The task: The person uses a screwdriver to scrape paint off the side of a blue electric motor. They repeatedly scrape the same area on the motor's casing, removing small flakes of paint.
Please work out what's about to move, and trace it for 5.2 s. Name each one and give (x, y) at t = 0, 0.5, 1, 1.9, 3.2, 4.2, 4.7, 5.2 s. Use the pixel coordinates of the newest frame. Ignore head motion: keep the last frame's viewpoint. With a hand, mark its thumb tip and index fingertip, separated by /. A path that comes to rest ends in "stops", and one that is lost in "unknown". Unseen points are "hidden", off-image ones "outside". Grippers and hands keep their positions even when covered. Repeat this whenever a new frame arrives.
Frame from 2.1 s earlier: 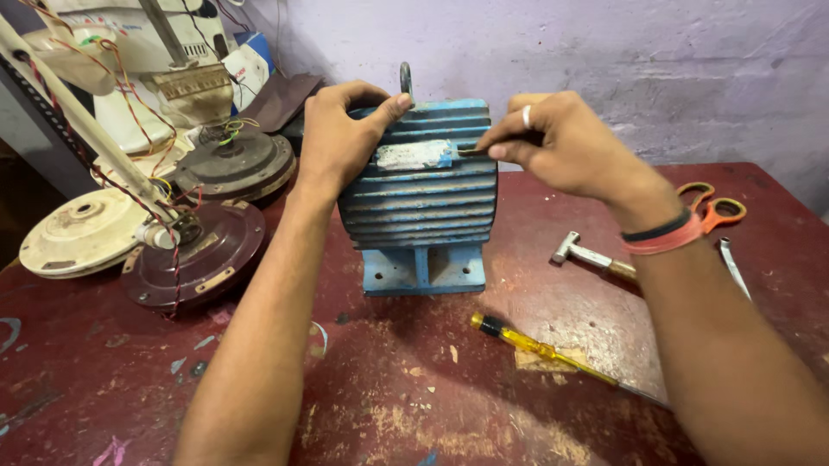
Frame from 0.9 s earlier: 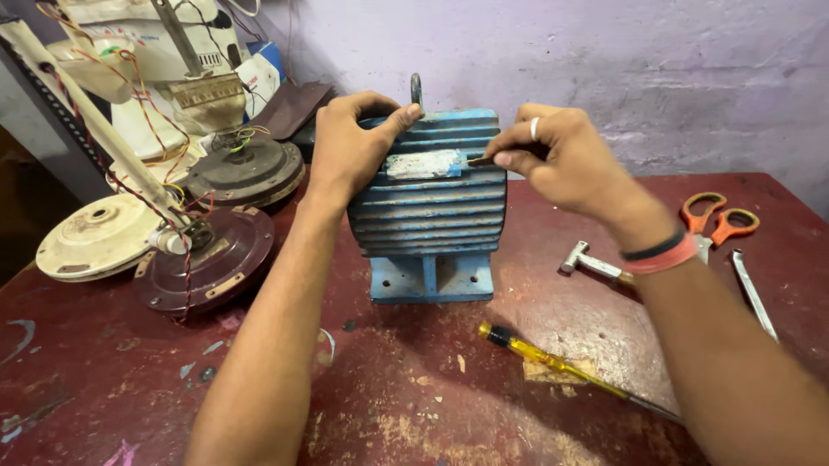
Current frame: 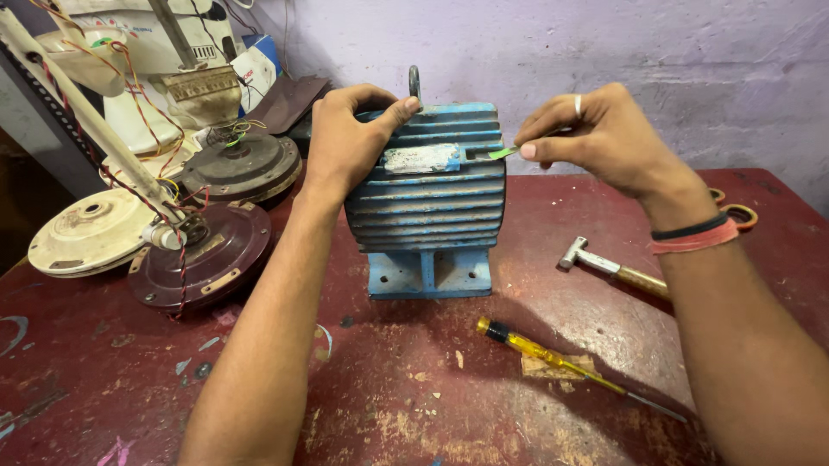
yellow-handled screwdriver: (553, 359) (553, 359) (553, 359) (553, 359) (535, 82) (556, 107) (572, 131) (537, 166)
green-backed sandpaper strip: (503, 153) (491, 154) (510, 177) (441, 390) stops
left hand: (416, 104)/(402, 105) (418, 104)/(403, 104) (417, 103)/(402, 103) (412, 105)/(400, 105) (434, 126)/(430, 99) (403, 117)/(398, 76) (399, 110)/(402, 102) (399, 109)/(400, 101)
right hand: (522, 154)/(516, 144) (516, 157)/(515, 152) (530, 170)/(526, 156) (522, 337)/(531, 300) (580, 40)/outside (481, 139)/(494, 124) (485, 154)/(495, 151) (461, 175)/(470, 170)

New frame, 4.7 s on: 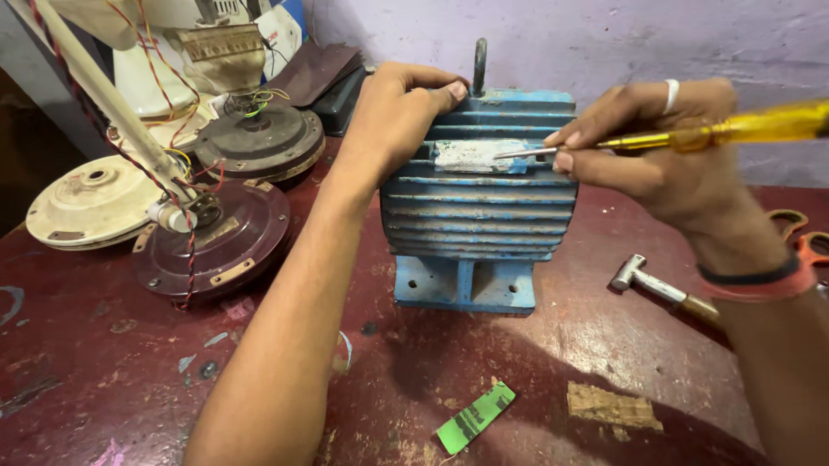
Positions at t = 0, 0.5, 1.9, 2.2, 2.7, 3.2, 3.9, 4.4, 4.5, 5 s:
yellow-handled screwdriver: (689, 137) (634, 176) (684, 147) (688, 133) (715, 91) stops
left hand: (458, 91)/(459, 82) (458, 91)/(457, 81) (460, 92)/(458, 86) (463, 94)/(458, 80) (491, 158)/(474, 47) stops
right hand: (563, 154)/(577, 152) (529, 176)/(543, 172) (573, 141)/(587, 140) (570, 138)/(582, 137) (592, 128)/(595, 130) (596, 123)/(603, 128) stops

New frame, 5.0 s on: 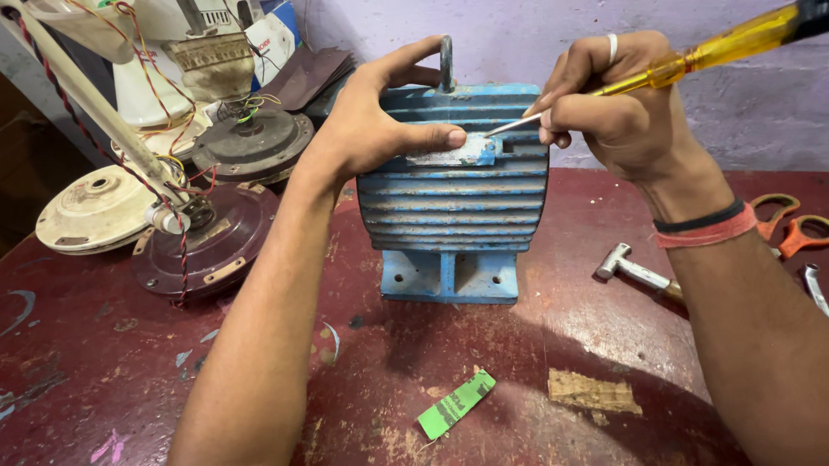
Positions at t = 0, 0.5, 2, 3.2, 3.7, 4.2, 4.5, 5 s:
yellow-handled screwdriver: (666, 71) (670, 69) (654, 78) (662, 72) (659, 74) (656, 75) (654, 69) (647, 82)
left hand: (458, 148)/(439, 40) (458, 148)/(439, 39) (459, 148)/(442, 41) (458, 148)/(441, 41) (458, 148)/(439, 43) (457, 148)/(442, 42) (456, 142)/(442, 41) (433, 90)/(443, 44)
right hand: (556, 108)/(567, 119) (555, 105)/(567, 119) (550, 113)/(556, 120) (551, 110)/(559, 120) (550, 110)/(554, 112) (550, 111)/(552, 112) (548, 111)/(547, 111) (544, 114)/(540, 115)

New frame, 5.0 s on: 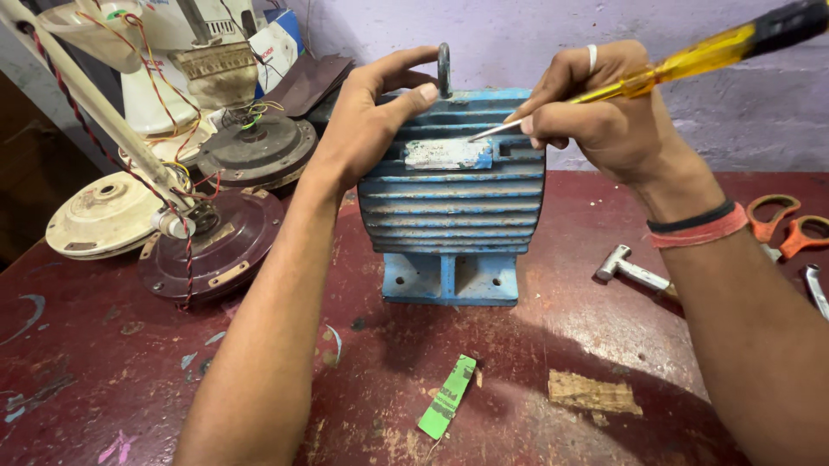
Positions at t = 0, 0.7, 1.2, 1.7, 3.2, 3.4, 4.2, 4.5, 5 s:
yellow-handled screwdriver: (637, 83) (653, 133) (648, 188) (666, 201) (648, 174) (658, 167) (645, 173) (652, 167) (656, 161)
left hand: (430, 95)/(439, 50) (421, 90)/(428, 64) (424, 91)/(429, 68) (425, 92)/(428, 73) stops
right hand: (539, 116)/(535, 117) (532, 153)/(539, 147) (523, 156)/(547, 164) (536, 162)/(557, 178) (516, 169)/(533, 173) (514, 167)/(534, 171) (515, 167)/(534, 171) (517, 168)/(534, 168) (524, 151)/(548, 154)

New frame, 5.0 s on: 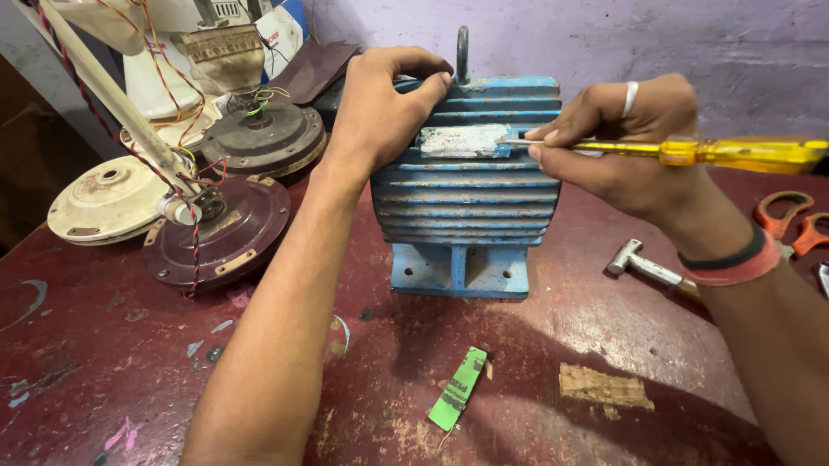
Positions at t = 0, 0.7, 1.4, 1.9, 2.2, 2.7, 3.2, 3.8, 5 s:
yellow-handled screwdriver: (679, 153) (683, 147) (672, 158) (665, 162) (658, 169) (627, 184) (644, 166) (695, 132) (676, 152)
right hand: (543, 141)/(568, 145) (543, 144)/(571, 155) (526, 158)/(557, 162) (528, 153)/(560, 158) (519, 163)/(544, 164) (509, 171)/(533, 171) (518, 157)/(539, 159) (546, 139)/(559, 138) (539, 145)/(560, 149)

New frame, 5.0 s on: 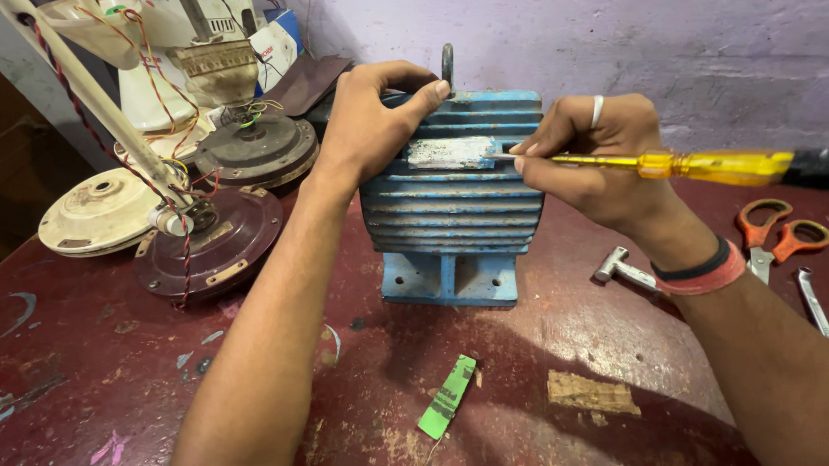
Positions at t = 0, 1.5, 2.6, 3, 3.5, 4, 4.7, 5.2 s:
yellow-handled screwdriver: (655, 164) (628, 222) (609, 251) (613, 255) (620, 241) (637, 209) (675, 164) (670, 155)
left hand: (442, 89)/(437, 82) (442, 90)/(436, 82) (442, 90)/(436, 83) (443, 89)/(435, 84) (445, 90)/(435, 82) (441, 89)/(433, 82) (480, 136)/(452, 56) (478, 118)/(441, 80)
right hand: (525, 157)/(545, 161) (510, 177)/(532, 187) (505, 183)/(523, 194) (509, 181)/(529, 194) (506, 176)/(528, 189) (505, 168)/(526, 174) (541, 133)/(545, 125) (535, 149)/(531, 142)

